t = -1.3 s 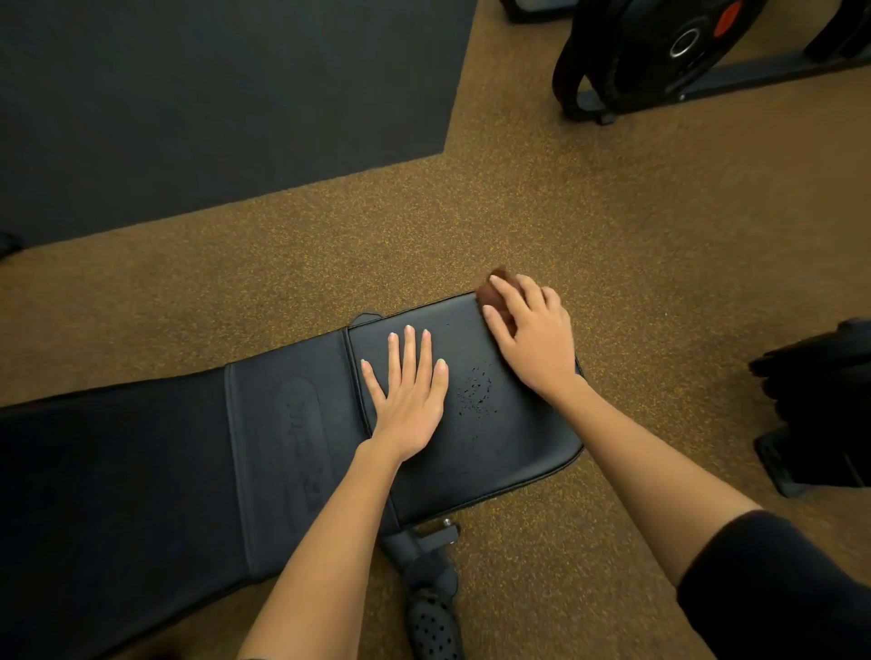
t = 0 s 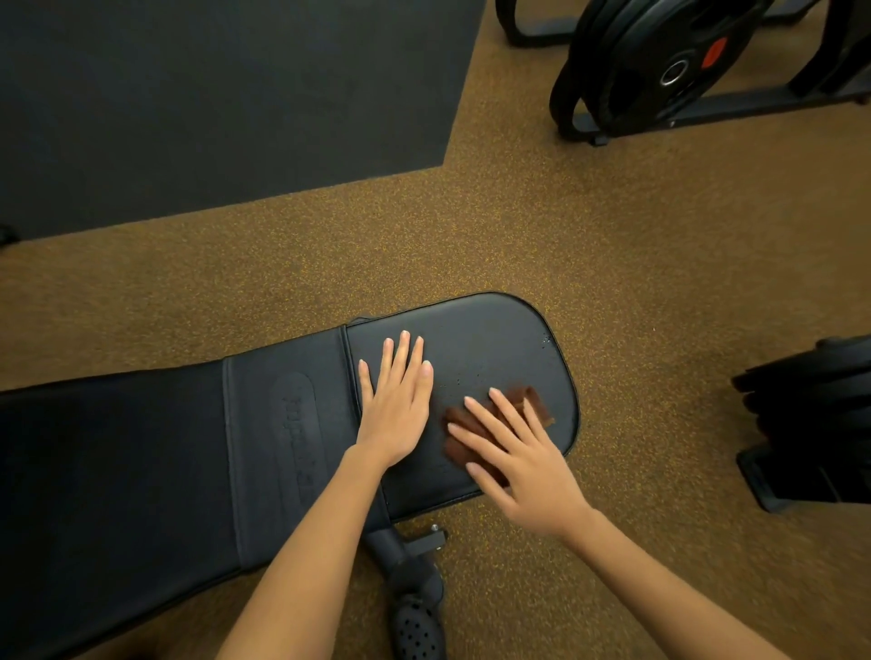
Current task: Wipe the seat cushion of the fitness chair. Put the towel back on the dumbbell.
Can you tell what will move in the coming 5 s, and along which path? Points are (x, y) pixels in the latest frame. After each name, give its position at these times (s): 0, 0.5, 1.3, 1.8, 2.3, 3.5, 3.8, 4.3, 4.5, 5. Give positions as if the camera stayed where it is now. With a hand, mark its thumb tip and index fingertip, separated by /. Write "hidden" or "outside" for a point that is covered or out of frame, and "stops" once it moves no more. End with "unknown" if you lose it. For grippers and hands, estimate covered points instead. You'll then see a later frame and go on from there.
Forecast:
small brown towel: (497, 429) (528, 323) (524, 323) (541, 408) (476, 426) (449, 469) (524, 440) (411, 483) (398, 493) (285, 448)
left hand: (424, 368)/(419, 335) (425, 371)/(419, 338) (416, 388)/(414, 346) (405, 395)/(413, 351) (412, 408)/(408, 367) (354, 411)/(341, 377) (350, 416)/(341, 383) (359, 438)/(357, 399) (373, 474)/(382, 439) (244, 442)/(251, 445)
right hand: (471, 463)/(454, 423) (495, 334)/(506, 303) (515, 339)/(522, 306) (529, 432)/(535, 390) (445, 449)/(442, 405) (439, 521)/(413, 483) (506, 468)/(498, 426) (394, 526)/(379, 478) (384, 530)/(391, 452) (271, 494)/(284, 415)

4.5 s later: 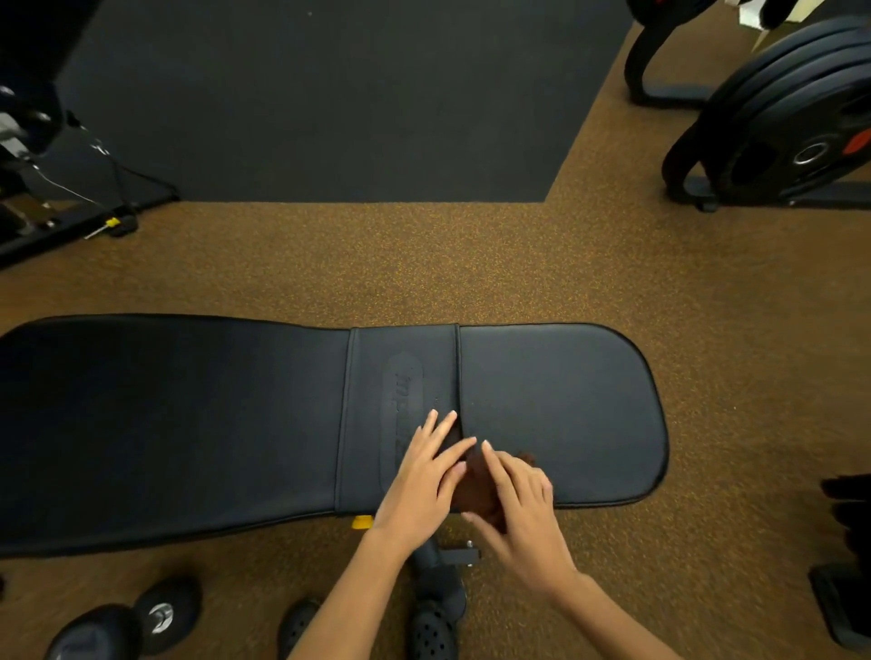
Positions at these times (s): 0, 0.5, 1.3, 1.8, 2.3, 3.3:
small brown towel: (483, 483) (412, 411) hidden hidden hidden outside
left hand: (465, 460)/(477, 432) (384, 396)/(391, 400) unknown
right hand: (464, 513)/(485, 445) (391, 447)/(412, 384) unknown

